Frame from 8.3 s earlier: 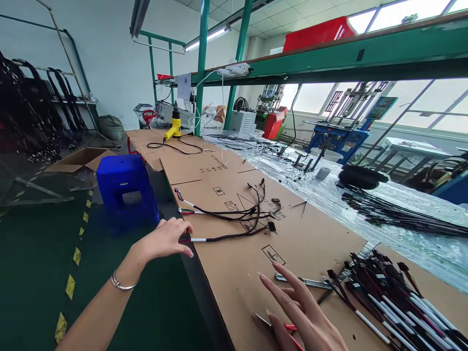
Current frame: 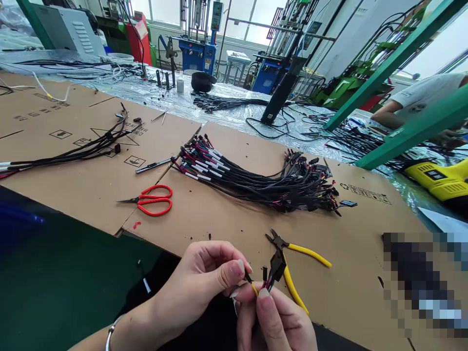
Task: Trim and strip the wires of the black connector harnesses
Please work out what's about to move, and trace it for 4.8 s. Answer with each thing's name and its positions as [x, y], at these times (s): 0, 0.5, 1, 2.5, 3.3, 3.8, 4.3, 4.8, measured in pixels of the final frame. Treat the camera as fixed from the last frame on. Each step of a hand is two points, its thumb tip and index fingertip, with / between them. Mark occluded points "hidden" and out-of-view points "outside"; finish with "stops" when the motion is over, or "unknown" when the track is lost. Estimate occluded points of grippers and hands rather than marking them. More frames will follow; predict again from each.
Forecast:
black connector harness with yellow wire: [269, 283] [264, 287] [263, 280] [256, 280] [251, 280] [253, 286] [263, 278] [266, 281]
left hand: [253, 264]/[249, 277] [250, 264]/[248, 284] [252, 267]/[262, 277] [230, 278]/[249, 285] [236, 272]/[241, 283] [239, 261]/[240, 268] [255, 267]/[258, 266] [263, 284]/[272, 275]

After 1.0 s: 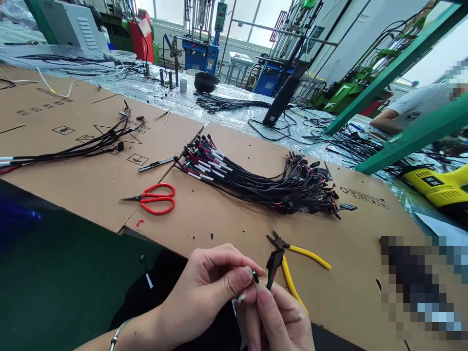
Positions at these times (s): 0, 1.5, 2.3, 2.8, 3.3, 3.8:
black connector harness with yellow wire: [269, 280] [262, 280] [257, 280] [259, 285] [269, 278] [272, 281]
left hand: [259, 267]/[269, 277] [236, 278]/[255, 285] [244, 272]/[248, 283] [246, 261]/[246, 268] [262, 267]/[264, 267] [269, 284]/[277, 275]
right hand: [258, 285]/[236, 298] [251, 279]/[238, 279] [254, 284]/[240, 282] [258, 284]/[241, 282] [263, 289]/[243, 305] [270, 300]/[263, 321]

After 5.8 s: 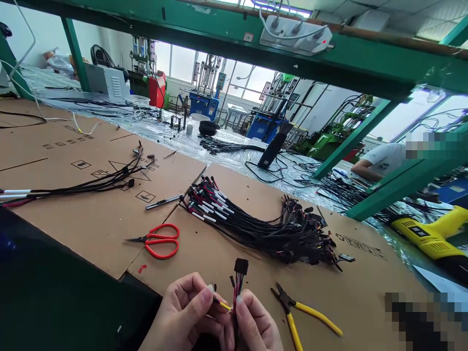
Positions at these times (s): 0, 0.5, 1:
black connector harness with yellow wire: [237, 292] [239, 297] [231, 318]
left hand: [216, 287]/[208, 305] [223, 295]/[227, 298] [222, 291]/[221, 292]

